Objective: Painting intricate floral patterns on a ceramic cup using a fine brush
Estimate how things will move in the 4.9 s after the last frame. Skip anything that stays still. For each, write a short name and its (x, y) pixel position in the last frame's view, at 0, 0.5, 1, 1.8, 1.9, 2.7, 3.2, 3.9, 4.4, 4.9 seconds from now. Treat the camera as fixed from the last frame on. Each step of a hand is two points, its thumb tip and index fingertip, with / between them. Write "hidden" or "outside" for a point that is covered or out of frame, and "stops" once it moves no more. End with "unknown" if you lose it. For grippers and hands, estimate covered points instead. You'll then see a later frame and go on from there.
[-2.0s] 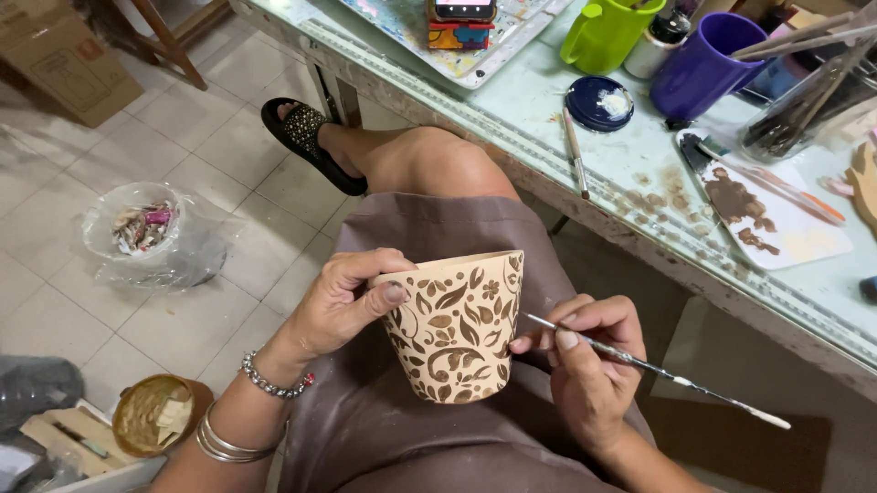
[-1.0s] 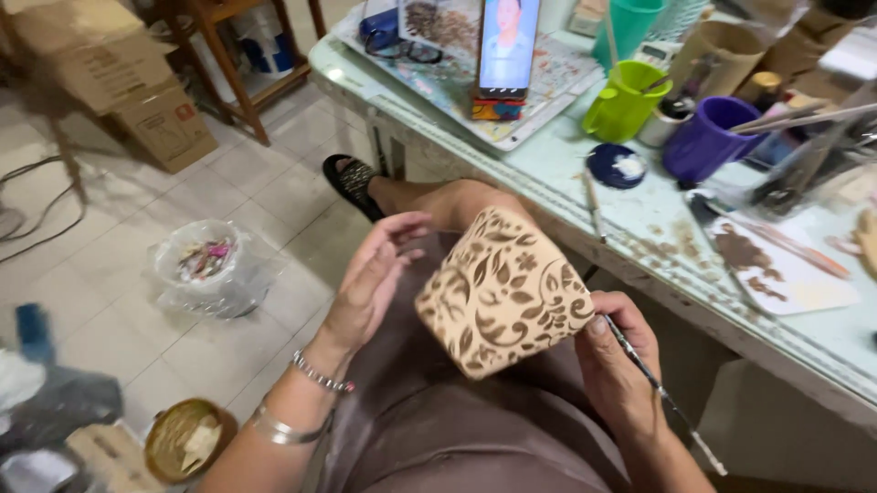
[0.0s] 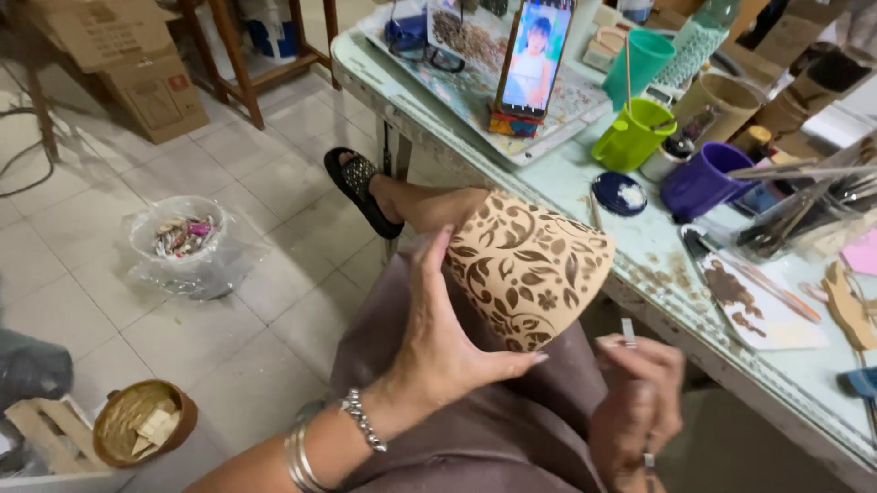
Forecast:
beige ceramic cup with brown floral pattern: (528, 270) (528, 293) (533, 297) (551, 288) stops
fine black paintbrush with white flecks: (644, 425) (665, 450) (636, 448) (658, 427) (656, 425) (652, 426) (656, 426) (633, 441) stops
left hand: (538, 357)/(448, 231) (531, 367)/(487, 257) (537, 380)/(502, 272) (542, 376)/(545, 253) (540, 376)/(546, 254) (536, 377)/(548, 255) (540, 377)/(551, 256) stops
right hand: (641, 383)/(613, 353) (622, 419)/(635, 415) (581, 403)/(611, 409) (599, 377)/(623, 389) (596, 376)/(619, 387) (590, 376)/(612, 387) (594, 378)/(619, 390) (581, 394)/(604, 399) stops

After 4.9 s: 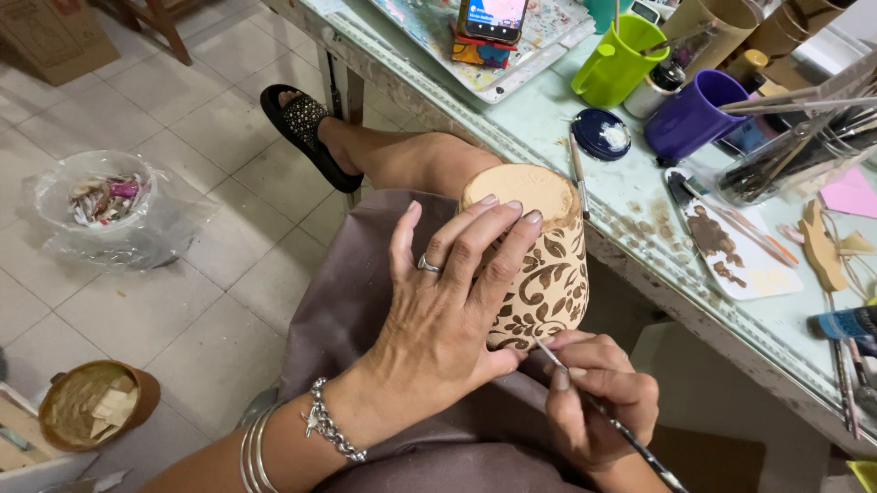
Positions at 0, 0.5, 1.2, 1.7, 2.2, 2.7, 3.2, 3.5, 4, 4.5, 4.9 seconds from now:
beige ceramic cup with brown floral pattern: (528, 257) (529, 257) (527, 257) (528, 255) (439, 279) (458, 269) (482, 257) (535, 245) (518, 255) stops
fine black paintbrush with white flecks: (618, 426) (616, 427) (610, 430) (612, 428) (815, 360) (865, 308) (827, 282) (767, 315) (596, 412) stops
left hand: (521, 353)/(532, 223) (519, 352)/(534, 224) (516, 353)/(534, 225) (518, 360)/(534, 224) (407, 308)/(371, 240) unknown
right hand: (561, 378)/(584, 382) (555, 374)/(580, 382) (546, 379)/(571, 383) (555, 383)/(579, 384) (777, 327)/(789, 341) (773, 275)/(778, 283) (770, 273)/(786, 275) (728, 341)/(751, 344) (556, 380)/(577, 383) (545, 370)/(565, 376) (543, 370)/(561, 375)

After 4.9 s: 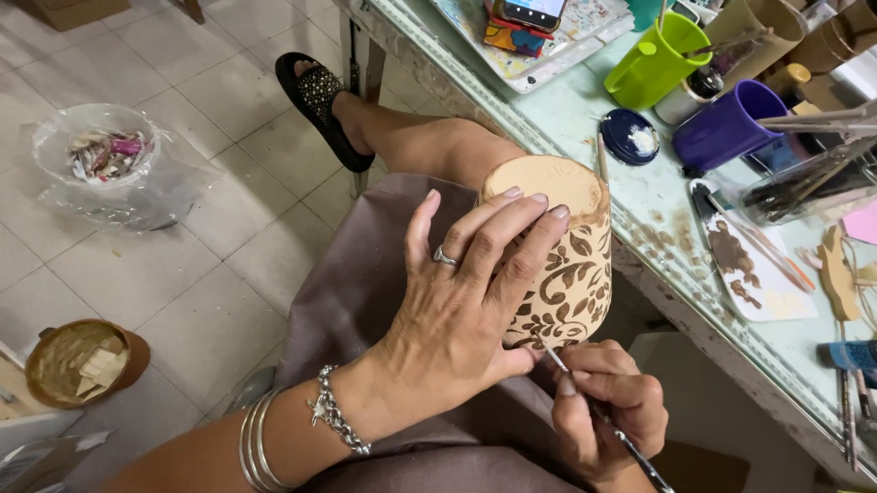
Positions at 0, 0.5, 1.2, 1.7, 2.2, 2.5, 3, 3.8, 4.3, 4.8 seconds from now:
fine black paintbrush with white flecks: (618, 431) (618, 430) (629, 431) (640, 427) (637, 429) (641, 429) (638, 431) (669, 422) (675, 414) (672, 412)
left hand: (529, 364)/(557, 219) (527, 362)/(559, 220) (530, 363)/(563, 221) (539, 360)/(562, 219) (536, 356)/(563, 218) (536, 359)/(563, 218) (538, 354)/(563, 219) (535, 362)/(559, 219) (544, 344)/(560, 225) (543, 351)/(561, 223)
right hand: (568, 381)/(587, 388) (565, 380)/(587, 388) (579, 380)/(598, 387) (593, 374)/(616, 386) (583, 377)/(602, 387) (592, 379)/(612, 389) (587, 381)/(606, 389) (626, 371)/(648, 380) (624, 354)/(645, 369) (619, 353)/(640, 368)

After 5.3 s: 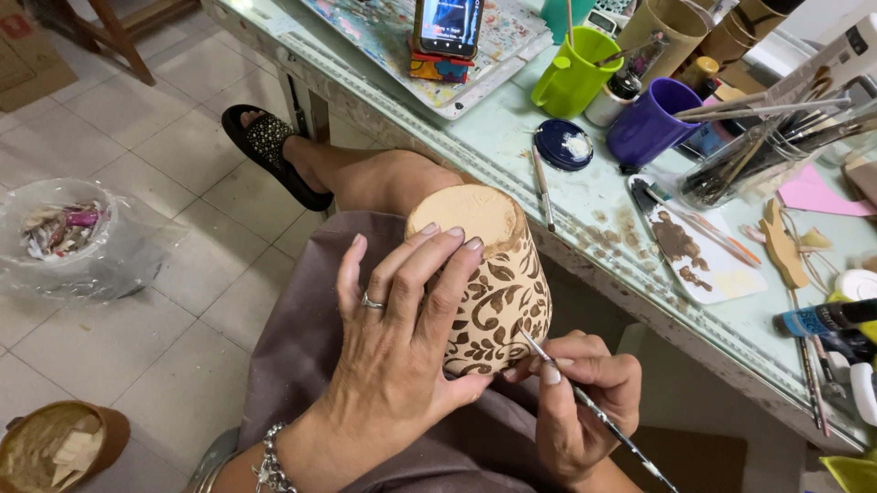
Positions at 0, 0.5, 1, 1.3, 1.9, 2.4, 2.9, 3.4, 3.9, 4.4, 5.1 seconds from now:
fine black paintbrush with white flecks: (607, 422) (610, 425) (617, 416) (622, 419) (633, 418) (646, 434) (636, 432) (638, 429) (639, 434) (641, 431) (650, 428)
right hand: (551, 366)/(568, 378) (554, 378)/(569, 383) (565, 365)/(582, 376) (557, 366)/(571, 372) (569, 368)/(582, 372) (582, 393)/(599, 393) (562, 385)/(575, 389) (568, 381)/(581, 386) (564, 388)/(578, 392) (564, 381)/(578, 389) (570, 379)/(586, 386)

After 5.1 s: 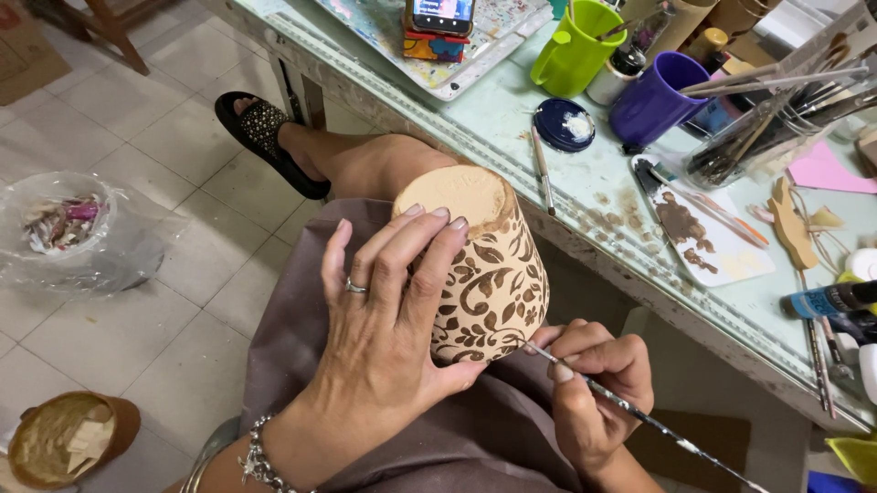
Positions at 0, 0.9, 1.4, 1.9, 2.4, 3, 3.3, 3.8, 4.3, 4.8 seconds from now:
fine black paintbrush with white flecks: (647, 418) (647, 420) (660, 413) (663, 413) (664, 412) (664, 414) (666, 414) (668, 416) (675, 418) (844, 349)
left hand: (481, 358)/(455, 232) (486, 352)/(452, 232) (487, 351)/(454, 233) (483, 357)/(453, 232) (483, 358)/(454, 232) (485, 354)/(455, 231) (487, 352)/(455, 232) (489, 355)/(456, 232) (488, 356)/(455, 230) (457, 387)/(423, 227)
right hand: (565, 369)/(581, 375) (566, 370)/(579, 376) (568, 361)/(587, 365) (565, 359)/(582, 364) (567, 357)/(584, 365) (564, 356)/(581, 364) (565, 355)/(584, 363) (567, 356)/(585, 365) (593, 370)/(611, 374) (829, 322)/(827, 322)

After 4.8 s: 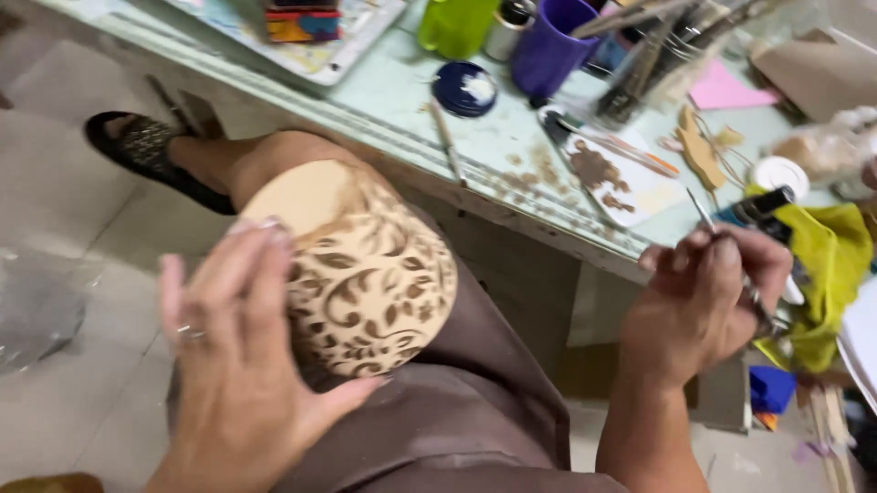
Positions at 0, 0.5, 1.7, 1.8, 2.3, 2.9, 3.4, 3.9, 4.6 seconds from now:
beige ceramic cup with brown floral pattern: (352, 268) (347, 298) (354, 296) (352, 296) (349, 295) stops
fine black paintbrush with white flecks: (737, 271) (717, 233) (525, 422) (523, 421) (513, 420) (520, 419) (521, 422) (508, 432) (487, 441)
left hand: (381, 393)/(276, 240) (257, 296)/(252, 274) (354, 404)/(307, 263) (353, 403)/(305, 264) (356, 408)/(307, 262) (352, 405)/(302, 259) (350, 402)/(302, 260) (353, 399)/(297, 258) (352, 401)/(294, 258)
right hand: (720, 247)/(720, 246) (655, 214)/(657, 214) (467, 405)/(478, 394) (463, 402)/(475, 393) (453, 395)/(467, 391) (458, 398)/(470, 395) (458, 404)/(467, 402) (457, 418)/(471, 412) (434, 428)/(446, 416)

